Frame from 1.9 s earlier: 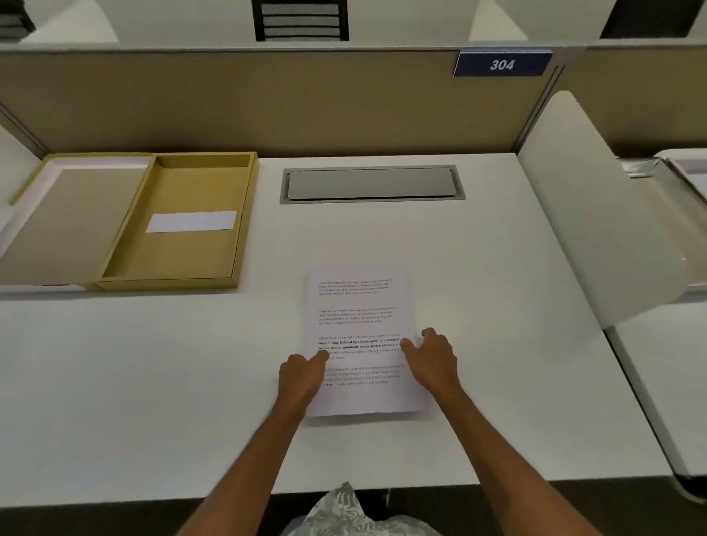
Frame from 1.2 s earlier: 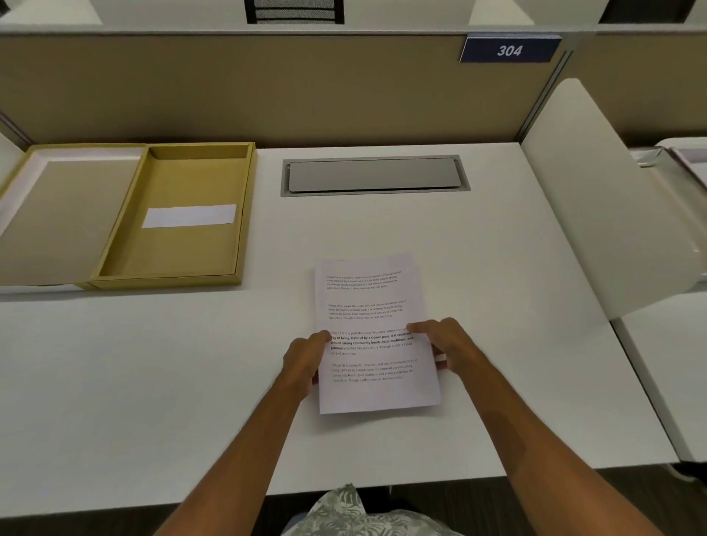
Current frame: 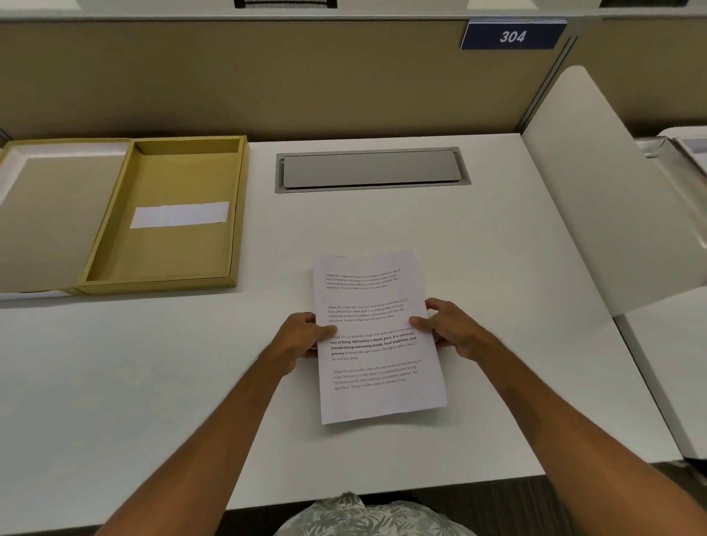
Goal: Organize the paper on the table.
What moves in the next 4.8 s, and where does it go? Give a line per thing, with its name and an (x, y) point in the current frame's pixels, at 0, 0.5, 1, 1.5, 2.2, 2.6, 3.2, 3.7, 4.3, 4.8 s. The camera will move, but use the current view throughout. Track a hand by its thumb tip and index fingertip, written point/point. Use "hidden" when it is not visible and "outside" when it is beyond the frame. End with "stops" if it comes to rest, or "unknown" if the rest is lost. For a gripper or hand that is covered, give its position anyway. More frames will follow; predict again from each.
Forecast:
stack of printed paper: (376, 335) (375, 274) (361, 270) (358, 277) (364, 274) (362, 274) (359, 275) (360, 278) stops
left hand: (334, 331)/(332, 327) (313, 303)/(308, 275) (307, 304)/(303, 281) (307, 306)/(300, 281) (285, 228)/(296, 239) (283, 229)/(304, 235) (312, 242)/(299, 236) (312, 282)/(295, 249) (296, 296)/(293, 269) (298, 309)/(297, 287)
right hand: (411, 319)/(411, 314) (426, 300)/(427, 274) (420, 298)/(416, 271) (418, 297)/(413, 270) (444, 230)/(426, 236) (441, 227)/(423, 229) (406, 262)/(419, 238) (407, 283)/(418, 244) (425, 289)/(423, 261) (416, 301)/(416, 273)

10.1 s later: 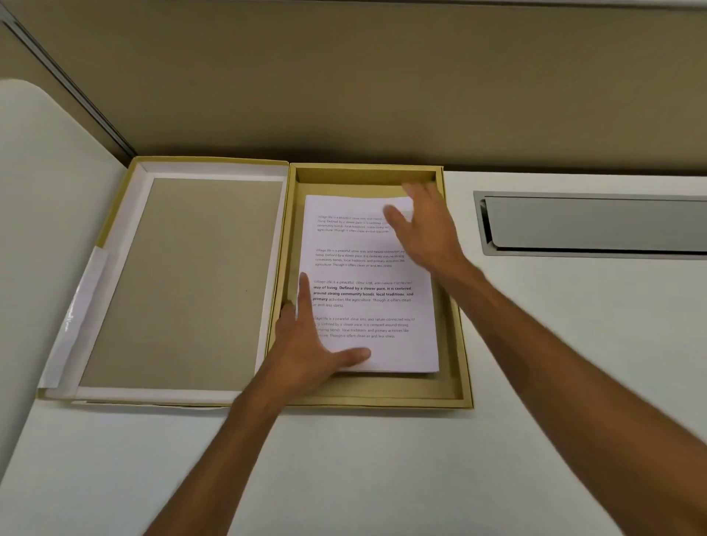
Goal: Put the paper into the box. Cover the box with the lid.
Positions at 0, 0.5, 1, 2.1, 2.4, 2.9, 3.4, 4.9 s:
stack of printed paper: (366, 282) (366, 283) (365, 285) (363, 306) (363, 306) (363, 306) hidden hidden
yellow hinged box lid: (178, 280) (178, 280) (178, 280) (165, 274) (151, 259) (291, 213) (359, 277) (364, 281)
left hand: (376, 353)/(310, 269) (353, 302)/(284, 258) (344, 297)/(284, 263) (233, 408)/(205, 410) (234, 416)/(181, 408) (277, 405)/(243, 378) (326, 431)/(305, 382) (323, 260)/(295, 235)
right hand: (387, 206)/(403, 185) (397, 293)/(416, 277) (397, 296)/(422, 275) (332, 467)/(353, 419) (331, 452)/(349, 401) (327, 453)/(346, 402) (463, 396)/(461, 391) (424, 250)/(441, 222)

